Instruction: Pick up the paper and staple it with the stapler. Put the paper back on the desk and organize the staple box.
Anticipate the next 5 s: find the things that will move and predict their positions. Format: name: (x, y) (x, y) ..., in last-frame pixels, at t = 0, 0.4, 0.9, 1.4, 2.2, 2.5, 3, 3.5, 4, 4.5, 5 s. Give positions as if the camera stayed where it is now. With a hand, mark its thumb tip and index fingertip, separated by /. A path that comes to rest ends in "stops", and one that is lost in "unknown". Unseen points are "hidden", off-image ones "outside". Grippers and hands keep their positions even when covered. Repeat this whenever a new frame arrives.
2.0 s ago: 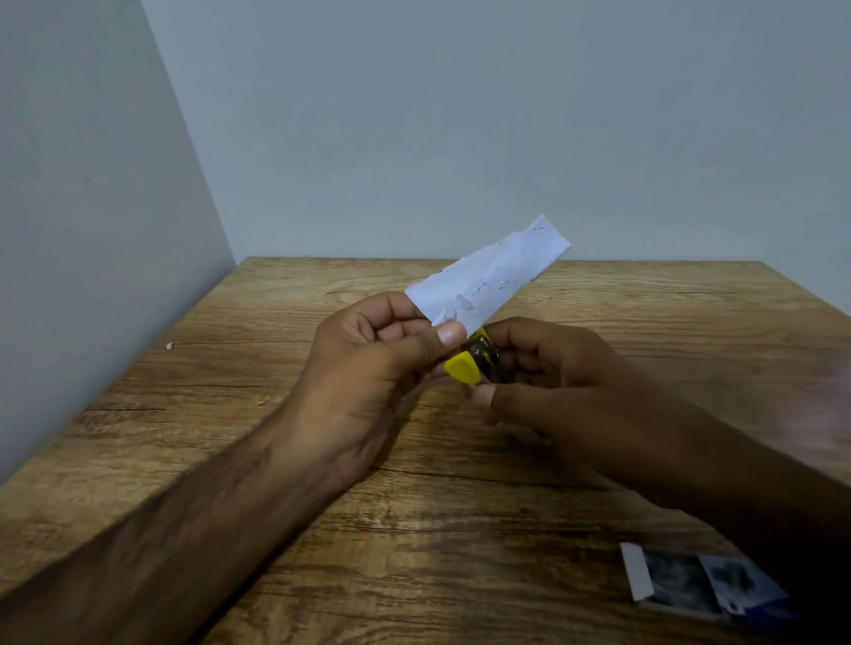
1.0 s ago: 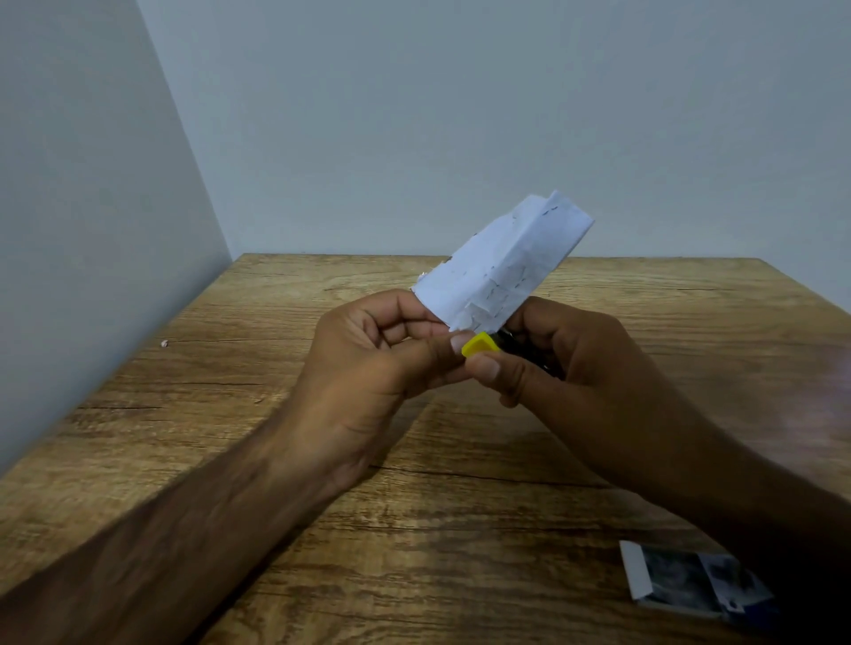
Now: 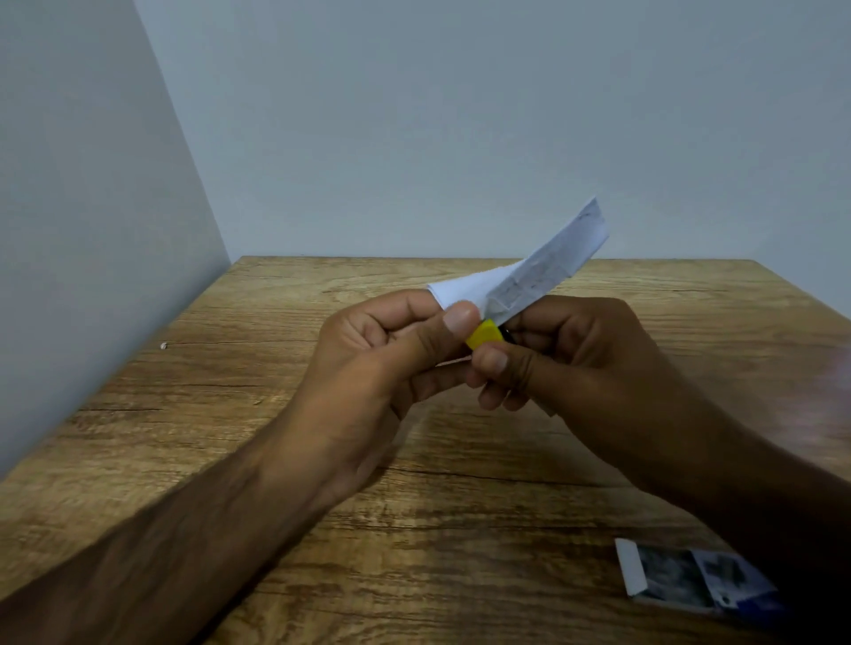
white paper piece: (521, 279) (514, 294) (474, 289) (486, 299) (472, 303) (478, 306) (484, 296) (659, 233) (763, 316) (773, 313) (755, 282)
metal stapler with yellow tips: (495, 338) (496, 356) (480, 338) (502, 350) (484, 473) (480, 494) (469, 502) stops
left hand: (467, 319)/(481, 327) (458, 318)/(459, 346) (442, 308)/(445, 323) (458, 338)/(447, 340) (446, 333)/(449, 323) (443, 345)/(452, 320) (442, 341)/(457, 306) (621, 300)/(652, 206) (732, 345)/(705, 294) (768, 355)/(721, 339) (773, 325)/(724, 318)
right hand: (480, 346)/(464, 335) (472, 388)/(455, 316) (471, 359)/(479, 341) (496, 362)/(496, 355) (453, 429)/(460, 417) (448, 450)/(459, 420) (551, 298)/(546, 331) (715, 235)/(696, 185) (808, 316)/(792, 282) (833, 298)/(800, 275) (793, 302)/(778, 306)

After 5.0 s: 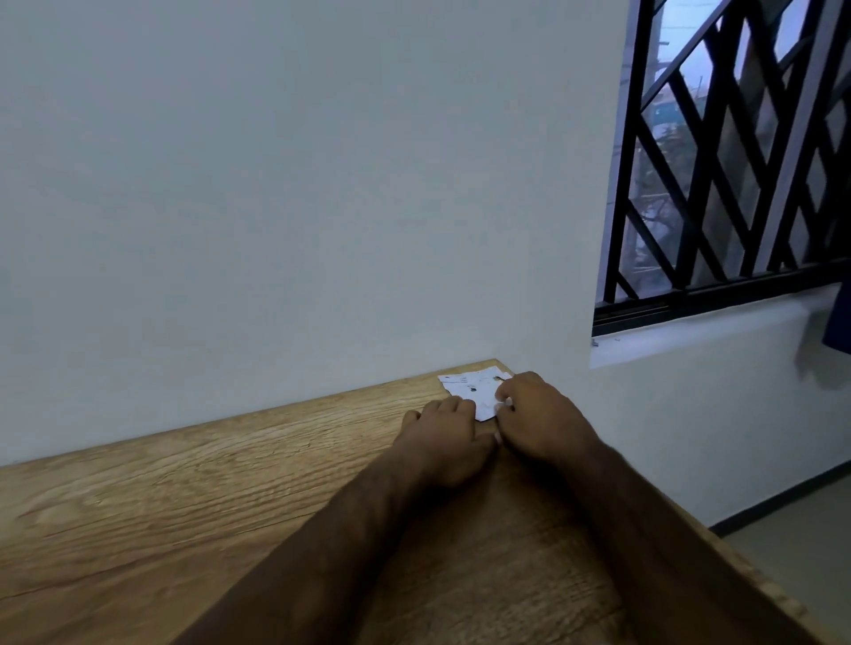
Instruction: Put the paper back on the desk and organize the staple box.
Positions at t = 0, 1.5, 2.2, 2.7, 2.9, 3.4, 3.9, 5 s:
small strip of staples: outside outside (603, 642) hidden hidden hidden hidden outside
left hand: (492, 427)/(468, 423) (449, 568)/(420, 555) outside outside outside unknown
right hand: (503, 402)/(501, 404) (514, 431)/(490, 405) outside/(574, 637) outside outside unknown

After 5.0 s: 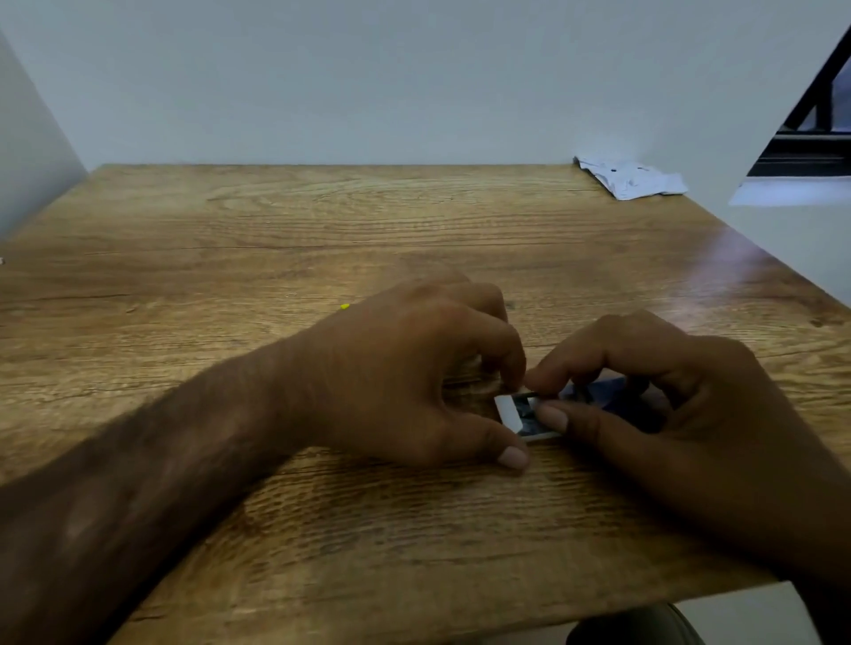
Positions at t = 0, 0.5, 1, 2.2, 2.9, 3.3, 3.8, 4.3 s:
metal stapler with yellow tips: (346, 306) (346, 306) (346, 306) (346, 306) (450, 358) (461, 352) (455, 337) (418, 249)
blue and white staple box: (572, 403) (572, 400) (569, 399) (548, 394) (559, 380) (504, 351) (501, 341) (427, 240)
left hand: (535, 459)/(524, 385) (520, 424)/(519, 373) (524, 399)/(525, 369) (495, 385)/(511, 370) (412, 368)/(421, 334) (472, 385)/(460, 345) (489, 361)/(492, 312) (417, 250)/(421, 224)
right hand: (545, 414)/(531, 386) (627, 418)/(603, 386) (602, 437)/(578, 396) (559, 429)/(542, 378) (584, 433)/(560, 374) (507, 382)/(501, 344) (508, 380)/(494, 319) (447, 260)/(427, 225)

